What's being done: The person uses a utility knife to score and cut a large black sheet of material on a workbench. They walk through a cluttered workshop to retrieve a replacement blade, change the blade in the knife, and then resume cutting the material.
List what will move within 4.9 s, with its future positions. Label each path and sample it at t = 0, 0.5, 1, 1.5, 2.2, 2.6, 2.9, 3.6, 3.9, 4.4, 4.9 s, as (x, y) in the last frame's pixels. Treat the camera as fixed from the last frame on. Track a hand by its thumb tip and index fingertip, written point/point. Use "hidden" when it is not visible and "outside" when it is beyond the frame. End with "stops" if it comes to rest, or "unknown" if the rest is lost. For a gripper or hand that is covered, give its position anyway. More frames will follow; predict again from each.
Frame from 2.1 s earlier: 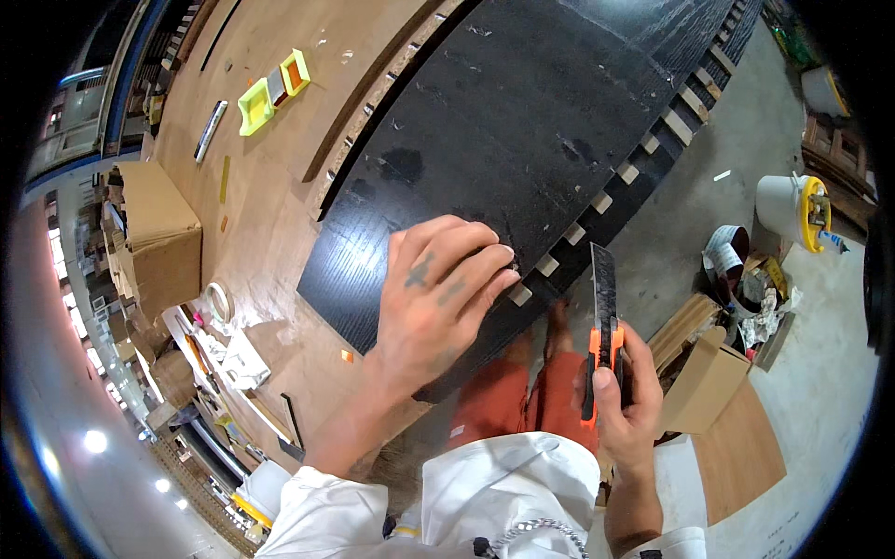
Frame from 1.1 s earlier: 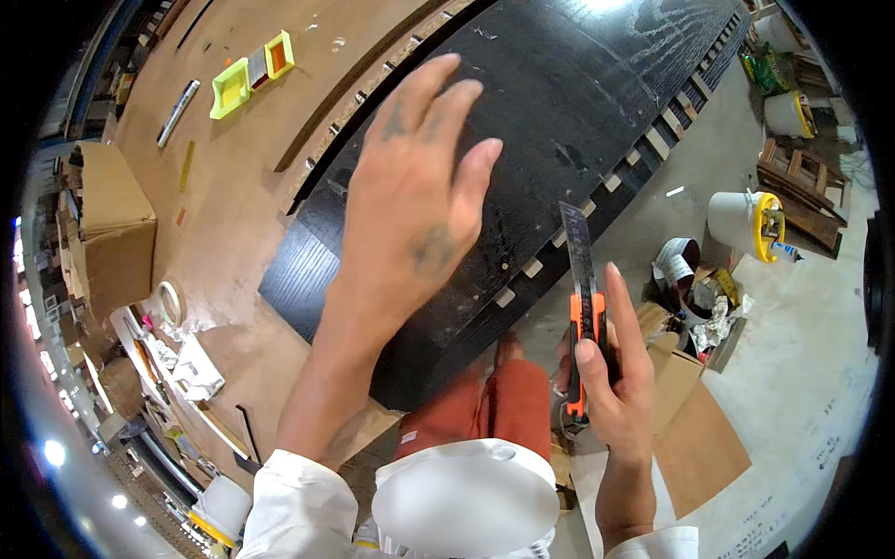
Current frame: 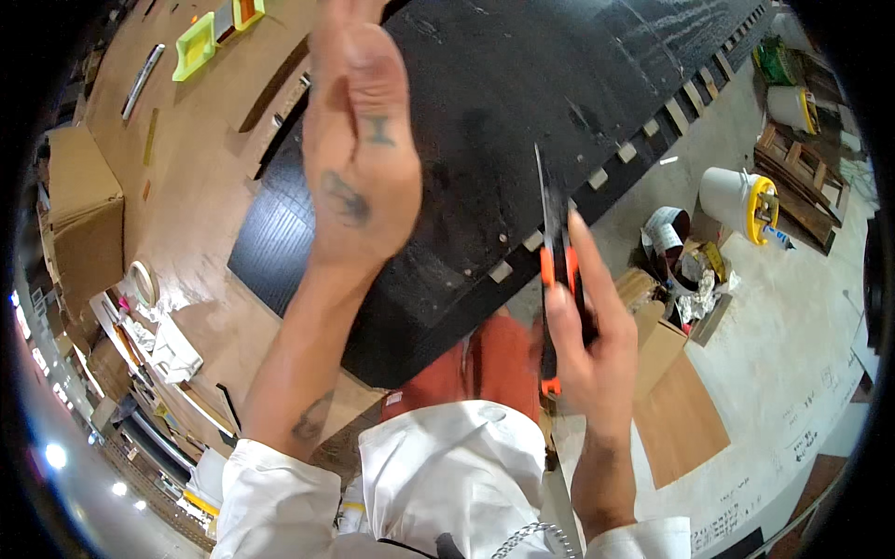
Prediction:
orange and black utility knife: (557, 266) (559, 292) (558, 300) (553, 303) (532, 261) (661, 223) (660, 218) (633, 253) (637, 236) (641, 224) (639, 227)
right hand: (555, 303)/(565, 239) (552, 321)/(569, 260) (552, 317)/(570, 254) (542, 316)/(563, 252) (525, 299)/(538, 227) (660, 250)/(672, 181) (662, 244)/(668, 182) (626, 285)/(635, 219) (633, 266)/(641, 203) (642, 254)/(636, 194) (641, 254)/(638, 194)

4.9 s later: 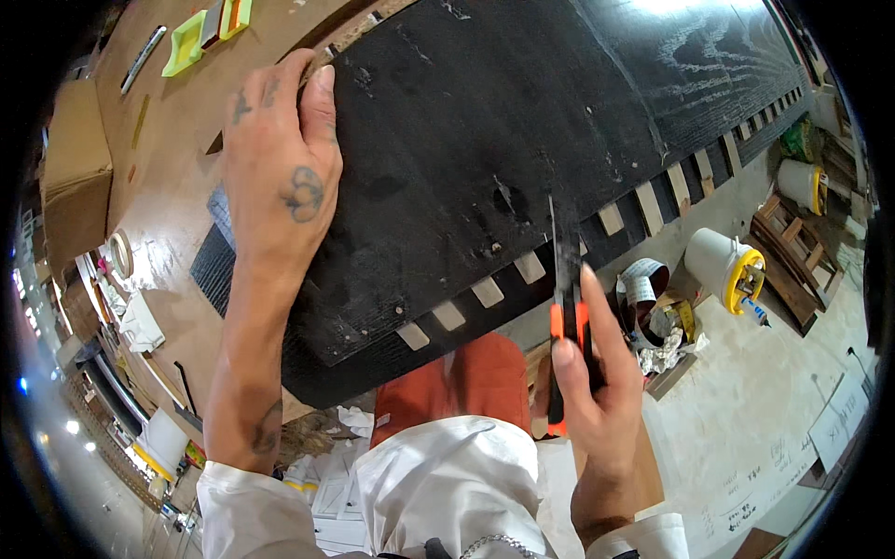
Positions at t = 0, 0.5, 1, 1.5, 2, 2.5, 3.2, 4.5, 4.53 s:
orange and black utility knife: (569, 316) (561, 322) (551, 322) (548, 309) (550, 293) (545, 289) (562, 310) (555, 300) (554, 283)
left hand: (325, 74)/(307, 57) (320, 77)/(307, 62) (312, 77)/(300, 65) (315, 77)/(303, 63) (316, 73)/(304, 62) (309, 78)/(301, 65) (311, 72)/(302, 59) (305, 79)/(299, 64) (304, 79)/(299, 64)
right hand: (561, 345)/(580, 280) (552, 349)/(574, 279) (539, 351)/(564, 278) (535, 339)/(563, 273) (535, 320)/(564, 252) (526, 331)/(554, 263) (539, 344)/(576, 277) (543, 329)/(566, 261) (542, 328)/(564, 260)

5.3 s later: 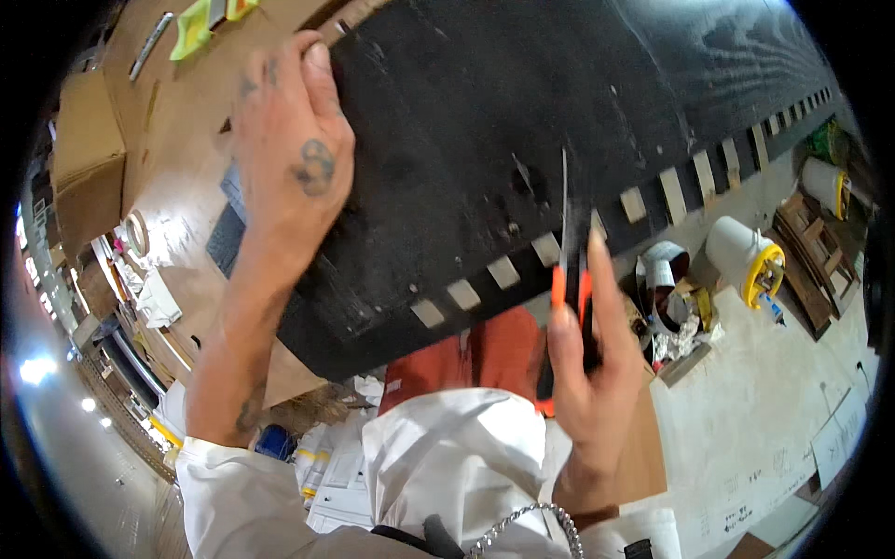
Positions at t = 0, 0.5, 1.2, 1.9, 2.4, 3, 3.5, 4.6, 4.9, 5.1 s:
orange and black utility knife: (571, 282) (572, 297) (563, 327) (659, 257) (618, 277) (583, 351) (608, 280) (638, 335) (647, 326) (594, 264)
left hand: (319, 55)/(316, 41) (324, 54)/(319, 43) (328, 54)/(324, 40) (281, 56)/(288, 40) (270, 57)/(274, 36) (222, 74)/(244, 40) (237, 66)/(263, 34) (521, 256)/(549, 170) (503, 238)/(540, 174) (406, 76)/(371, 9)
right hand: (558, 312)/(588, 242) (561, 328)/(589, 261) (563, 346)/(584, 301) (615, 297)/(630, 272) (612, 299)/(613, 288) (593, 368)/(579, 315) (606, 308)/(612, 231) (625, 360)/(646, 307) (624, 334)/(634, 307) (594, 275)/(615, 294)

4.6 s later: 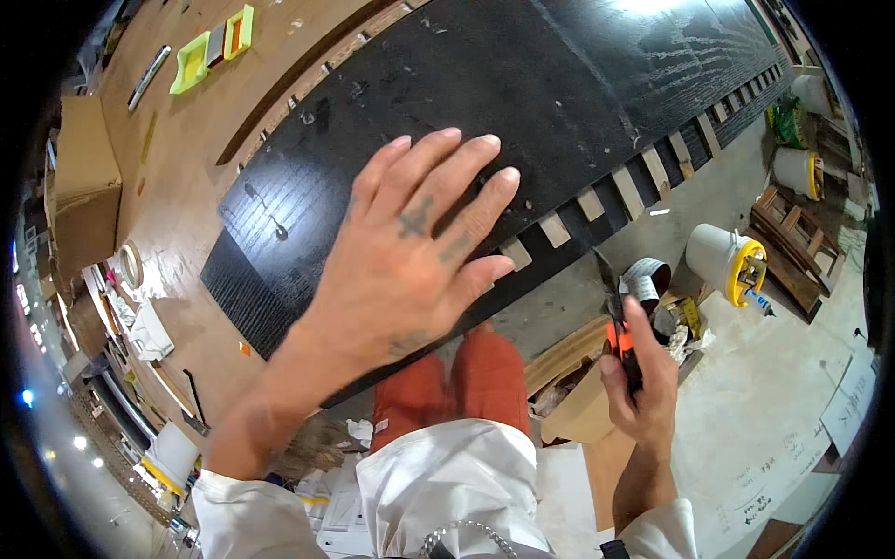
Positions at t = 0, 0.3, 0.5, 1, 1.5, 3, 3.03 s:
orange and black utility knife: (618, 333) (624, 320) (565, 265) (600, 289) (630, 311) (588, 253) (589, 254)
left hand: (495, 264)/(513, 182) (477, 248)/(505, 186) (385, 108)/(354, 50) (406, 125)/(352, 82) (426, 122)/(371, 64) (394, 123)/(352, 70) (394, 123)/(352, 71)
right hand: (609, 359)/(622, 304) (604, 331)/(609, 304) (565, 275)/(588, 292) (570, 219)/(577, 251) (629, 241)/(632, 307) (608, 269)/(598, 259) (606, 279)/(593, 267)

